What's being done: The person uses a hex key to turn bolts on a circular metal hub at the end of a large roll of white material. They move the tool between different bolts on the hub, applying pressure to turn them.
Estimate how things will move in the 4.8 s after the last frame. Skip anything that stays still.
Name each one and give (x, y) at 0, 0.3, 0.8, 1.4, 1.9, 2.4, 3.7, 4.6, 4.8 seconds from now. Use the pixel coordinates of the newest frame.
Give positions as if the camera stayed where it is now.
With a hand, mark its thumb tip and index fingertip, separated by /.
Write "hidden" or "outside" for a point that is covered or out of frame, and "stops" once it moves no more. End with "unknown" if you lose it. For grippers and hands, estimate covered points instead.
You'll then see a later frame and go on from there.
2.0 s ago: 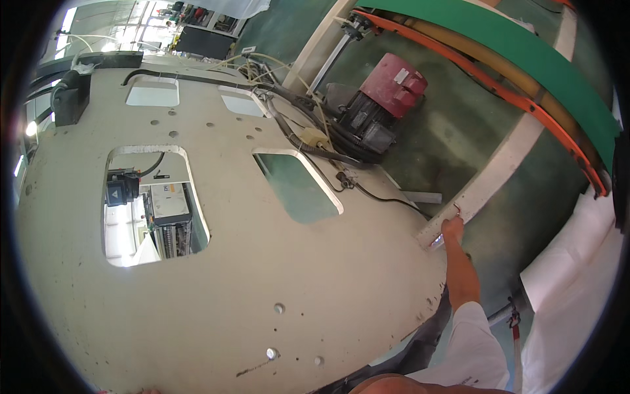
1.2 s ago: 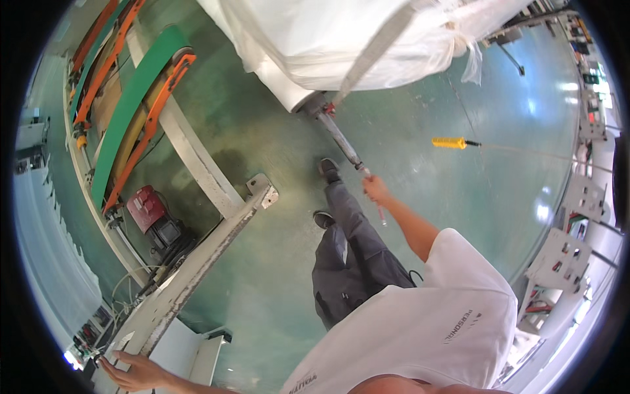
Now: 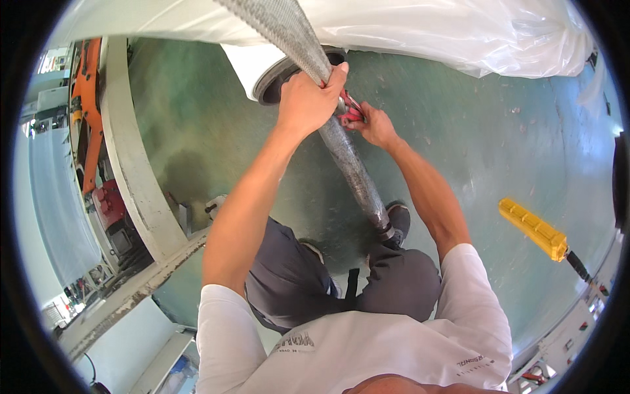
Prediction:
red hex key: (356, 110) (423, 120) (468, 156) (391, 93) (330, 116) (304, 130) (310, 151) (306, 158) (300, 158)
red lifting hook on a grey strap: (348, 110) (413, 116) (288, 105) stops
white roll with metal hub and shaft: (300, 84) (300, 84) (322, 75) (310, 86) (281, 100) (265, 116) (275, 114) stops
left hand: (347, 75)/(338, 82) (371, 116)/(349, 94) (371, 138)/(336, 139) (359, 152)/(352, 145) (328, 163)/(321, 157) (310, 180)/(299, 175) (315, 177)/(305, 172) (316, 179)/(303, 177) (314, 180)/(301, 177)
right hand: (352, 123)/(361, 114) (429, 126)/(440, 122) (467, 126)/(467, 137) (368, 78)/(367, 81) (326, 115)/(329, 114) (300, 132)/(299, 126) (293, 141)/(297, 141) (291, 145)/(292, 143) (294, 158)/(292, 163)

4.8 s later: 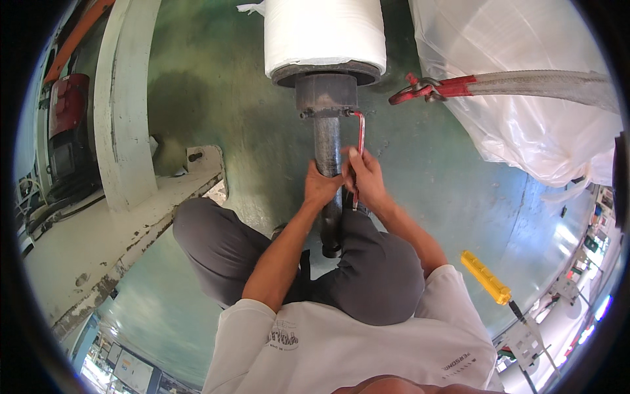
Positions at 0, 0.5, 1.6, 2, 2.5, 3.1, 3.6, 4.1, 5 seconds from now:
red hex key: (359, 153) (375, 143) (375, 116) (378, 110) (375, 127) (371, 131) (370, 134) (368, 128) (349, 141)
left hand: (344, 175)/(326, 164) (357, 134)/(335, 119) (375, 109)/(381, 112) (371, 103)/(380, 110) (376, 120)/(374, 126) (370, 121)/(373, 130) (368, 120)/(364, 133) (366, 117)/(366, 132) (322, 121)/(309, 116)
right hand: (354, 149)/(345, 153) (389, 151)/(385, 156) (391, 119)/(389, 117) (389, 115)/(386, 110) (383, 135)/(380, 130) (381, 140)/(377, 134) (376, 144)/(372, 143) (376, 139)/(372, 135) (368, 157)/(366, 147)

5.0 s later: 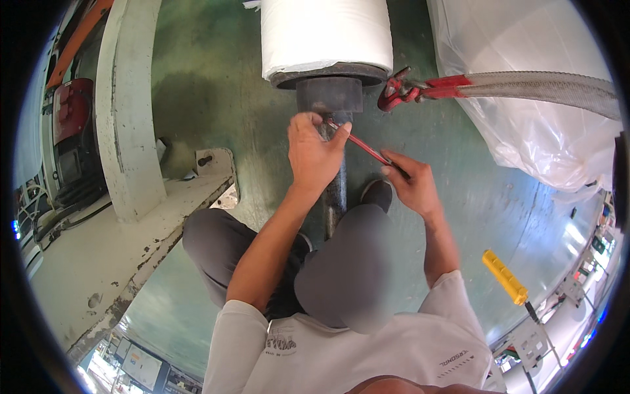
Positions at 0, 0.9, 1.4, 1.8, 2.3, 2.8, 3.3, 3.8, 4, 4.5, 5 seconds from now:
red hex key: (366, 148) (342, 144) (338, 140) (339, 138) (342, 141) (379, 138) (392, 130) (386, 140) (380, 142) (388, 141) (392, 125)
white roll with metal hub and shaft: (330, 95) (330, 95) (330, 95) (330, 95) (330, 95) (330, 95) (342, 91) stops
left hand: (338, 127)/(324, 122) (382, 178)/(380, 167) (379, 174)/(372, 167) (382, 172)/(374, 166) (385, 176)/(376, 170) (384, 161)/(364, 139) (357, 174)/(347, 169) (360, 182)/(333, 176) (359, 181)/(335, 170) stops
right hand: (385, 165)/(383, 154) (447, 175)/(435, 163) (444, 173)/(428, 160) (451, 170)/(434, 159) (454, 176)/(441, 166) (400, 161)/(399, 151) (394, 151)/(396, 157) (394, 159)/(389, 160) (393, 157)/(389, 157) (396, 160)/(390, 163) (411, 132)/(410, 130)

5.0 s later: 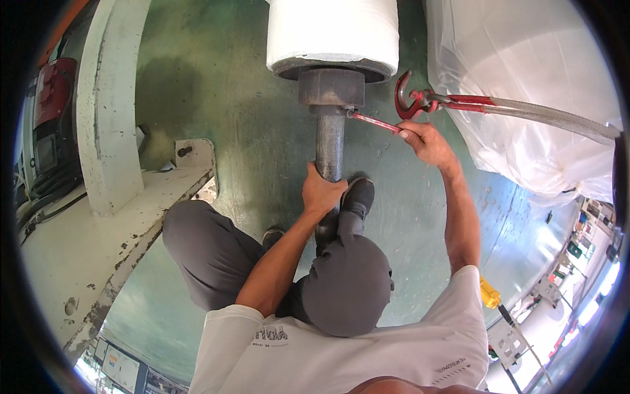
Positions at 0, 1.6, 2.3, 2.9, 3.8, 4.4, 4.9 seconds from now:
red hex key: (382, 124) (363, 128) (333, 132) (330, 129) (337, 130) (408, 155) (361, 133)
left hand: (342, 181)/(318, 167) (333, 168)/(310, 156) (394, 151)/(383, 141) (392, 159)/(387, 146) (373, 157)/(370, 151) (339, 172)/(313, 153) (339, 171)/(328, 159)
right hand: (401, 133)/(399, 131) (382, 135)/(380, 136) (451, 136)/(429, 121) (445, 139)/(428, 126) (379, 166)/(381, 158) (408, 171)/(400, 171) (375, 148)/(371, 150)

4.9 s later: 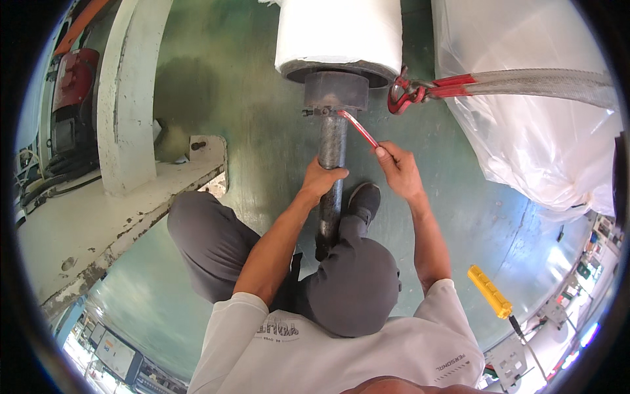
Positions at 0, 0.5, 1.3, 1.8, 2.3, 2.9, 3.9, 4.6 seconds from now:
red hex key: (365, 134) (346, 130) (344, 132) (340, 129) (338, 124) (316, 120) (340, 100) (345, 99)
left hand: (345, 172)/(335, 160) (348, 171)/(334, 161) (349, 171)/(330, 158) (350, 171)/(331, 159) (349, 171)/(328, 158) (379, 154)/(365, 142) (391, 168)/(380, 167) (395, 165)/(385, 164)
right hand: (379, 149)/(375, 152) (381, 145)/(382, 144) (384, 154)/(383, 152) (382, 152)/(375, 161) (383, 148)/(380, 153) (402, 146)/(391, 138) (445, 182)/(421, 176) (442, 179)/(440, 169)

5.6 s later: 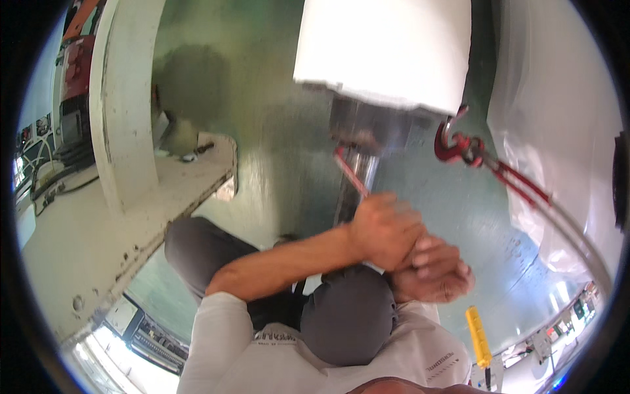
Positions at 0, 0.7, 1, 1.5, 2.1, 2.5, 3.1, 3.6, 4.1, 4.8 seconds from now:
red hex key: (360, 187) (377, 203) (379, 204) (394, 209) (399, 251) (399, 251) (399, 251) (399, 251) (399, 251) (419, 234)
white roll with metal hub and shaft: (369, 125) (369, 125) (369, 125) (378, 110) (387, 111) (370, 100) (372, 110) (361, 112) (367, 115) (371, 119)
left hand: (412, 245)/(405, 235) (434, 228)/(419, 229) (420, 228)/(416, 221) (378, 200)/(365, 184) (341, 90)/(335, 94) (332, 71)/(329, 76) (331, 79)/(331, 89) (324, 78)/(325, 88) (319, 87)/(320, 98) (370, 195)/(358, 177)
right hand: (460, 287)/(461, 262) (462, 244)/(462, 229) (435, 222)/(434, 221) (408, 209)/(407, 213) (422, 115)/(424, 114) (416, 87)/(403, 85) (414, 93)/(404, 99) (409, 92)/(401, 96) (410, 163)/(419, 160) (425, 232)/(418, 228)

